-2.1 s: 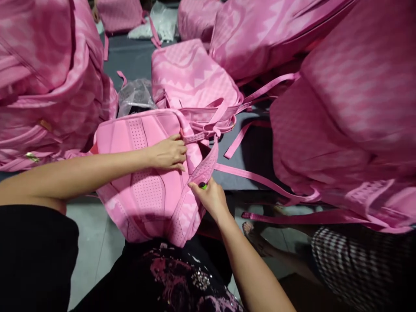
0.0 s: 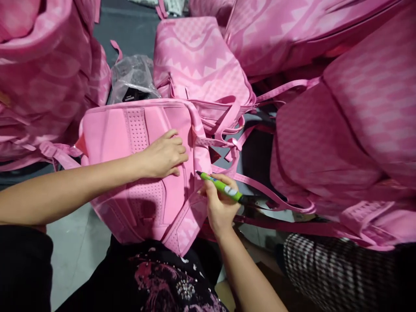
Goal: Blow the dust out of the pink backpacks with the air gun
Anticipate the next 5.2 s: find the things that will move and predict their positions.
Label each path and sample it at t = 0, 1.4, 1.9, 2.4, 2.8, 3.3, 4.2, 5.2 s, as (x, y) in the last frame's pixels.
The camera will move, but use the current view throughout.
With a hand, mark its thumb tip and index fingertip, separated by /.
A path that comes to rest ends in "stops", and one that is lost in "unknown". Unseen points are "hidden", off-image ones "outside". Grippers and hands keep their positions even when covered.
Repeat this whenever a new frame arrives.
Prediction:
pink backpack with padded mesh back: (144, 172) (156, 170) (167, 160) (174, 253) (171, 216) (176, 202) (172, 193) (165, 189)
green pen-shaped tool with black end: (222, 187) (207, 168) (208, 180) (210, 200) (189, 217) (198, 180) (193, 172) (181, 170)
left hand: (182, 170)/(177, 162) (185, 165)/(186, 168) (173, 159)/(183, 149) (180, 200)/(172, 188) (167, 161)/(188, 112) (173, 163)/(200, 124) (179, 154)/(194, 119) (174, 149)/(191, 118)
right hand: (206, 181)/(210, 177) (175, 157)/(173, 157) unknown

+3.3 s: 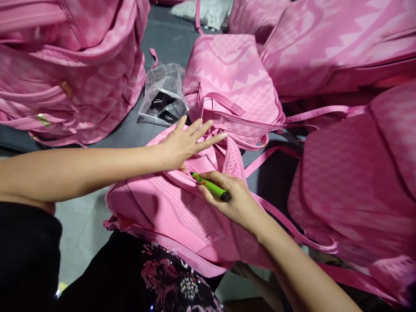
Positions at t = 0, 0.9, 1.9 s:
pink backpack with padded mesh back: (185, 204) (182, 194) (176, 189)
green pen-shaped tool with black end: (211, 187) (206, 179) (196, 174)
left hand: (188, 166)/(223, 134) (196, 159)/(217, 128) (191, 153)/(214, 127)
right hand: (202, 187)/(198, 183) (196, 176)/(192, 174) (186, 167)/(184, 167)

